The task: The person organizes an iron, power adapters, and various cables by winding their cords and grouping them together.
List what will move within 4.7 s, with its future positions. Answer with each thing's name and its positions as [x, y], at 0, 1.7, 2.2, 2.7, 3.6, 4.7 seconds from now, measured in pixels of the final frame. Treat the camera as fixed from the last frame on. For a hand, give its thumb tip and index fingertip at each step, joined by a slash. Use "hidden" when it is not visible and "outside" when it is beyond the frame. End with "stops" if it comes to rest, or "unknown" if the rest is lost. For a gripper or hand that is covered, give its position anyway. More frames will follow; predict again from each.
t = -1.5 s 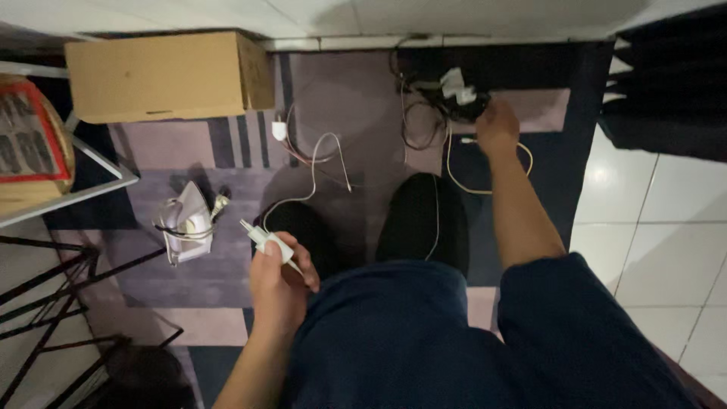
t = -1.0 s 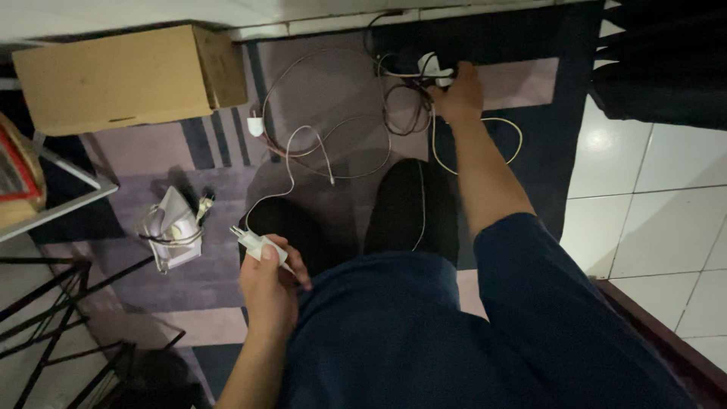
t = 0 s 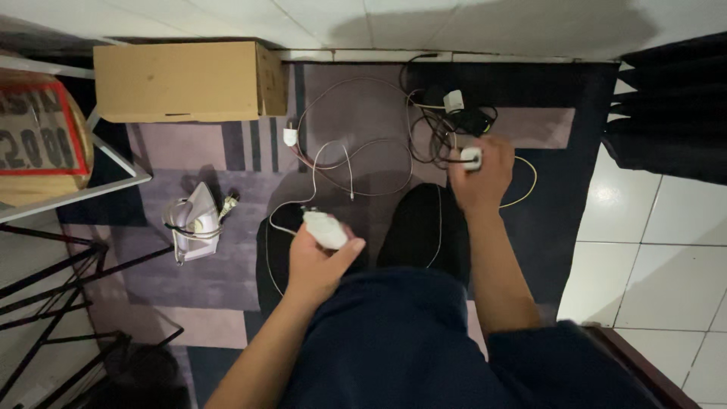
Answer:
slim white charger with white cable: [325, 229] hidden hidden outside [66, 252] [286, 385]
white charger with black cable: [471, 158] hidden hidden hidden hidden [298, 195]
right hand: [459, 151]/[476, 139] [378, 222]/[386, 205] [537, 212]/[510, 214] [401, 218]/[391, 207] [280, 321]/[275, 327] [416, 174]/[431, 174]

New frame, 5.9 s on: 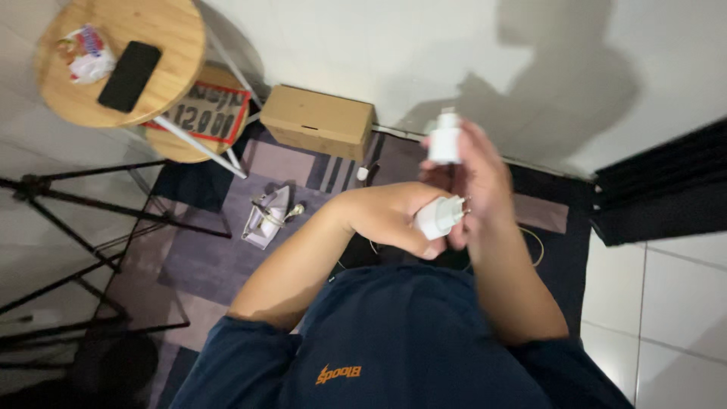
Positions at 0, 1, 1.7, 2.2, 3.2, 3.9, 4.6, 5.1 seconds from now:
slim white charger with white cable: [271, 184] [410, 244] [437, 173] [433, 178] [371, 217] [299, 242] outside outside
white charger with black cable: hidden [427, 197] [446, 196] [450, 191] [406, 236] [331, 237] [25, 257] outside
large white charger with yellowish cable: [490, 176] [490, 176] [490, 198] [506, 193] [467, 210] [359, 192] [79, 192] outside
left hand: [430, 254]/[451, 234] [419, 196]/[434, 195] [442, 191]/[443, 196] [448, 186]/[445, 189] [393, 263]/[429, 226] [339, 262]/[329, 219] outside outside
right hand: [467, 136]/[451, 121] [481, 217]/[492, 212] [485, 200]/[496, 202] [499, 194]/[506, 198] [456, 222]/[446, 221] [313, 293]/[334, 209] [359, 296]/[352, 298] outside

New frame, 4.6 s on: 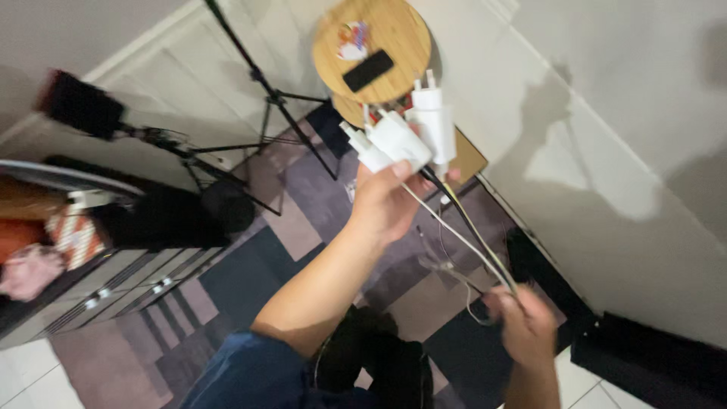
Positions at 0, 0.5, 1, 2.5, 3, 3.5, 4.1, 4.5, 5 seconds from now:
slim white charger with white cable: [368, 151] [248, 145] [174, 135] hidden hidden hidden hidden hidden hidden
white charger with black cable: [400, 141] [264, 137] [175, 113] hidden hidden hidden hidden hidden hidden
large white charger with yellowish cable: [433, 123] [284, 127] [238, 130] hidden hidden hidden hidden hidden hidden
left hand: [402, 169]/[409, 131] [270, 141]/[292, 136] [227, 136]/[262, 153] outside outside outside outside outside outside
right hand: [505, 297]/[495, 294] [357, 160]/[361, 161] [227, 65]/[245, 67] outside outside outside outside outside outside

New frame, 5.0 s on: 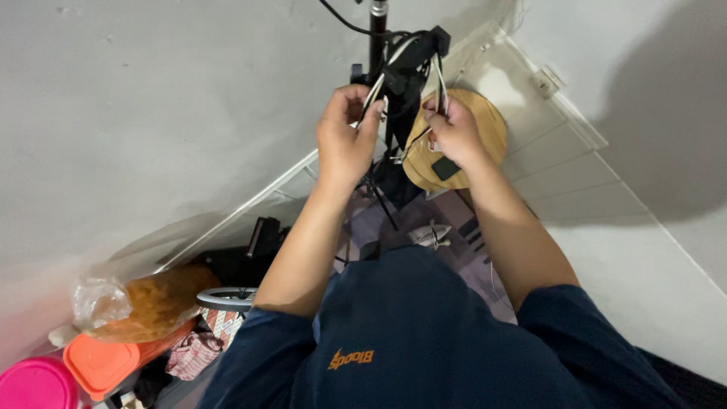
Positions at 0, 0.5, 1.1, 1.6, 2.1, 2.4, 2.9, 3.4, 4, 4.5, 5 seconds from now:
left hand: [379, 104]/[367, 97] [378, 111]/[369, 105] [367, 78]/[367, 77] [355, 88]/[333, 122] [375, 75]/[382, 72] [401, 70]/[401, 73] [409, 79]/[398, 84] [420, 86]/[405, 100] [403, 76]/[399, 76] [414, 79]/[409, 76] [403, 91]/[406, 87]
right hand: [429, 117]/[428, 112] [411, 130]/[414, 128] [454, 79]/[450, 85] [473, 168]/[461, 142] [420, 130]/[434, 117] [417, 135]/[432, 115] [427, 131]/[429, 120] [438, 127]/[435, 117] [417, 117]/[431, 110] [456, 109]/[451, 113] [452, 117]/[450, 113]

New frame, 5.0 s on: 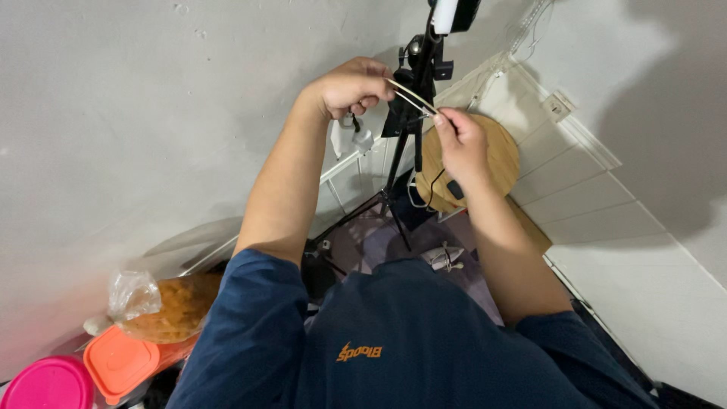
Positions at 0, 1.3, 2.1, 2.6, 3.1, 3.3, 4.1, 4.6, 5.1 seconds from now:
slim white charger with white cable: [362, 139] [369, 130] [383, 142] [364, 140] [349, 138] stops
left hand: [387, 94]/[390, 91] [389, 82]/[385, 100] [383, 87]/[388, 97] [372, 94]/[373, 82] [322, 147]/[304, 129] [366, 209]/[343, 189] outside outside outside
right hand: [437, 117]/[436, 114] [429, 124]/[430, 120] [408, 122]/[413, 118] [397, 182]/[402, 173] [447, 229]/[451, 225] [470, 317]/[481, 314] outside outside outside

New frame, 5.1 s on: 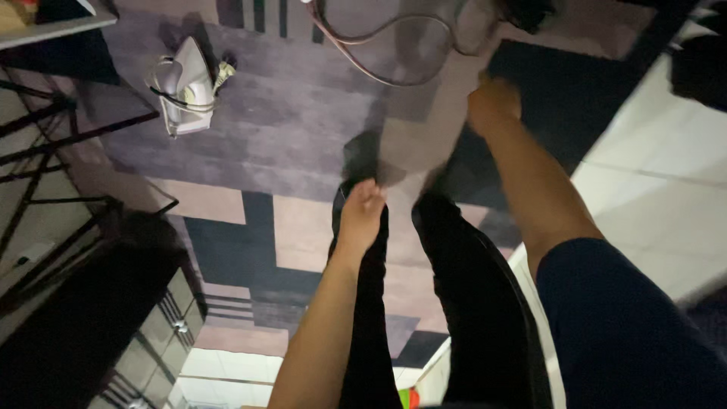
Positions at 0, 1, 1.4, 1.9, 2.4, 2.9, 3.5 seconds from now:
thin black cable: hidden [339, 383] [217, 379] hidden hidden hidden hidden
black power strip with reddish cord: [525, 11] [375, 183] [336, 228] outside stops
left hand: [380, 196]/[371, 185] [363, 389]/[342, 317] [128, 389]/[118, 358] unknown
right hand: [480, 113]/[482, 99] outside/[354, 401] outside/[328, 371] unknown

